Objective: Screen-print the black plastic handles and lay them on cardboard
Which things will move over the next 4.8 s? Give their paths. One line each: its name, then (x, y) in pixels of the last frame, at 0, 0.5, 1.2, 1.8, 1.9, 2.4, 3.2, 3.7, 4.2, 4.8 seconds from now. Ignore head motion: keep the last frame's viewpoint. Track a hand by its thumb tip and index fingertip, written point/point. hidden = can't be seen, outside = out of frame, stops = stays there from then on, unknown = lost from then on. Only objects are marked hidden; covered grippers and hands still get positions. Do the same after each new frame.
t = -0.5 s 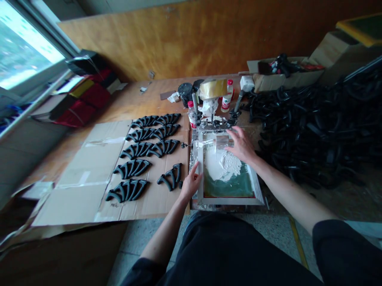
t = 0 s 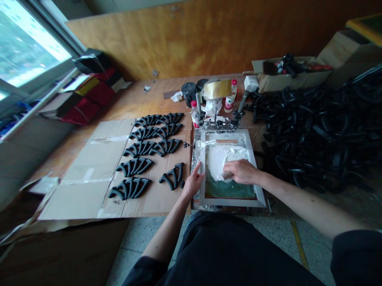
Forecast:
aluminium screen-printing frame: (230, 168) (231, 167) (248, 130) (248, 130) (248, 130) (245, 142) (230, 167) (230, 168) (250, 124) (236, 126)
small clear squeegee: (227, 172) (223, 142) (225, 114) (225, 114) (225, 114) (225, 114) (226, 175) (220, 149) (225, 113) (225, 113)
black plastic handle: hidden hidden (211, 176) (164, 181) (164, 179) (162, 184) stops
black plastic handle: hidden hidden hidden (261, 146) (242, 152) (224, 168) hidden hidden (225, 168) (181, 182)
left hand: (204, 174)/(199, 163) (203, 169)/(199, 160) (215, 169)/(222, 175) (167, 181)/(169, 193) (170, 177)/(170, 189) (187, 133)/(201, 138) (204, 172)/(200, 166) (203, 169)/(199, 162) (187, 127)/(197, 127) (168, 183)/(176, 188)
right hand: (228, 174)/(226, 176) (223, 148)/(220, 136) (219, 172)/(221, 173) (259, 153)/(258, 147) (247, 158)/(243, 152) (237, 163)/(233, 159) (230, 174)/(226, 178) (221, 157)/(216, 149) (240, 156)/(242, 156) (179, 184)/(180, 180)

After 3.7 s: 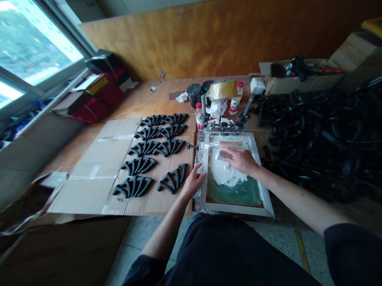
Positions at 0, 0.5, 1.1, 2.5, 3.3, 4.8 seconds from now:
aluminium screen-printing frame: (233, 172) (256, 130) (242, 131) (242, 131) (242, 131) (253, 132)
small clear squeegee: (224, 153) (230, 116) stops
black plastic handle: hidden (228, 171) (183, 184) (161, 169) stops
black plastic handle: hidden hidden hidden hidden (302, 178) (224, 170)
left hand: (206, 172)/(203, 165) (192, 130)/(201, 131) (171, 184)/(179, 190) unknown
right hand: (225, 160)/(220, 152) (244, 160)/(246, 160) (182, 186)/(182, 182) (274, 167)/(271, 163) (297, 179)/(307, 178) (219, 182)/(216, 172)

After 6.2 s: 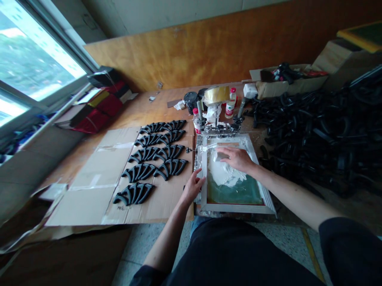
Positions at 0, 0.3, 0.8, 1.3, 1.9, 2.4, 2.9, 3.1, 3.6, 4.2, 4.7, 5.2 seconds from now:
aluminium screen-printing frame: (233, 172) (241, 154) (242, 125) (242, 125) (247, 132) (233, 172) (233, 172) (233, 172) (246, 143) (244, 126) stops
small clear squeegee: (223, 154) (224, 117) (224, 117) (224, 117) (224, 117) (224, 149) (224, 174) (226, 179) (227, 124) stops
black plastic handle: hidden hidden (210, 183) hidden hidden (177, 194) stops
black plastic handle: hidden hidden hidden (270, 162) (224, 173) hidden hidden hidden (226, 172) (198, 183) (173, 195) (172, 196)
black plastic handle: hidden hidden hidden hidden hidden hidden hidden hidden hidden hidden (265, 165) (224, 171)
left hand: (205, 176)/(202, 170) (184, 147)/(200, 148) (211, 177)/(219, 184) unknown
right hand: (222, 161)/(218, 153) (257, 133)/(255, 134) (223, 179)/(222, 180) (270, 168)/(264, 165) (226, 168)/(227, 168) (227, 155)/(226, 147) (230, 176)/(227, 178) (227, 177)/(223, 177) (255, 138)/(252, 141) (236, 173)/(231, 174) (263, 167)/(256, 168) (219, 182)/(215, 181)

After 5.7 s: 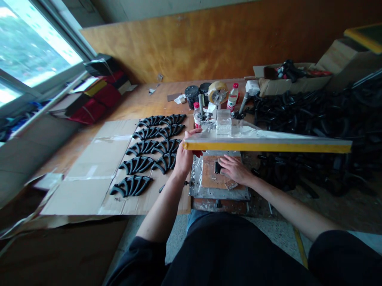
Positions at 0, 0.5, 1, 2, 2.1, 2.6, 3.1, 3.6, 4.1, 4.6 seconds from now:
aluminium screen-printing frame: (245, 138) (230, 167) (230, 167) (250, 121) (250, 121) (250, 121) (250, 121) (250, 121) (250, 121) (234, 165)
small clear squeegee: (223, 122) (222, 143) (225, 167) (224, 110) stops
black plastic handle: (222, 168) hidden hidden (224, 166) (224, 167) (219, 166) (184, 171) (165, 186) (168, 187) (168, 187)
black plastic handle: hidden hidden hidden hidden hidden hidden (270, 161) (222, 167) (225, 167) hidden
left hand: (187, 133)/(202, 133) (205, 174)/(200, 165) (204, 174)/(201, 167) (194, 136)/(204, 135) (211, 156)/(218, 161) (221, 174)/(219, 169) (192, 176)/(194, 177) (168, 192)/(168, 191) (184, 150)/(185, 148) (200, 163)/(202, 160)
right hand: (222, 169)/(220, 163) (225, 148)/(223, 137) (228, 172)/(224, 173) (229, 166)/(231, 166) (227, 166)/(228, 167) (252, 165)/(252, 167) (272, 165)/(271, 160) (222, 166)/(223, 167) (218, 185)/(214, 184) (253, 137)/(254, 131)

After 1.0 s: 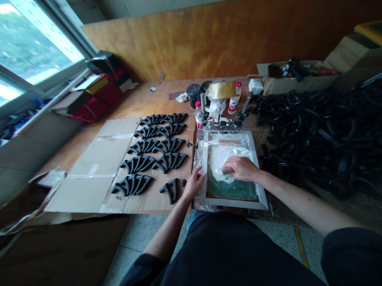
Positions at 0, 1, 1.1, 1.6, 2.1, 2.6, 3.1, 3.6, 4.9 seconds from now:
aluminium screen-printing frame: (232, 168) (255, 123) (255, 123) (255, 123) (255, 123) (255, 123) (255, 123) (236, 168) (238, 162)
small clear squeegee: (227, 169) (227, 111) stops
black plastic handle: hidden (226, 168) (225, 169) (220, 168) (185, 172) (165, 186) (168, 189) stops
black plastic handle: hidden hidden hidden hidden (273, 163) (223, 168) (227, 168) hidden hidden
left hand: (205, 174)/(202, 167) (196, 137)/(206, 136) (213, 157)/(219, 162) (222, 176)/(220, 170) (193, 177)/(195, 177) (169, 192)/(169, 191) (186, 151)/(187, 148) (201, 165)/(203, 161) (195, 155)/(203, 157)
right hand: (230, 173)/(226, 174) (231, 168)/(233, 167) (229, 167)/(229, 168) (254, 166)/(254, 169) (275, 167)/(274, 161) (224, 167)/(225, 167) (220, 186)/(215, 185) (257, 139)/(258, 132) (248, 124)/(248, 118)

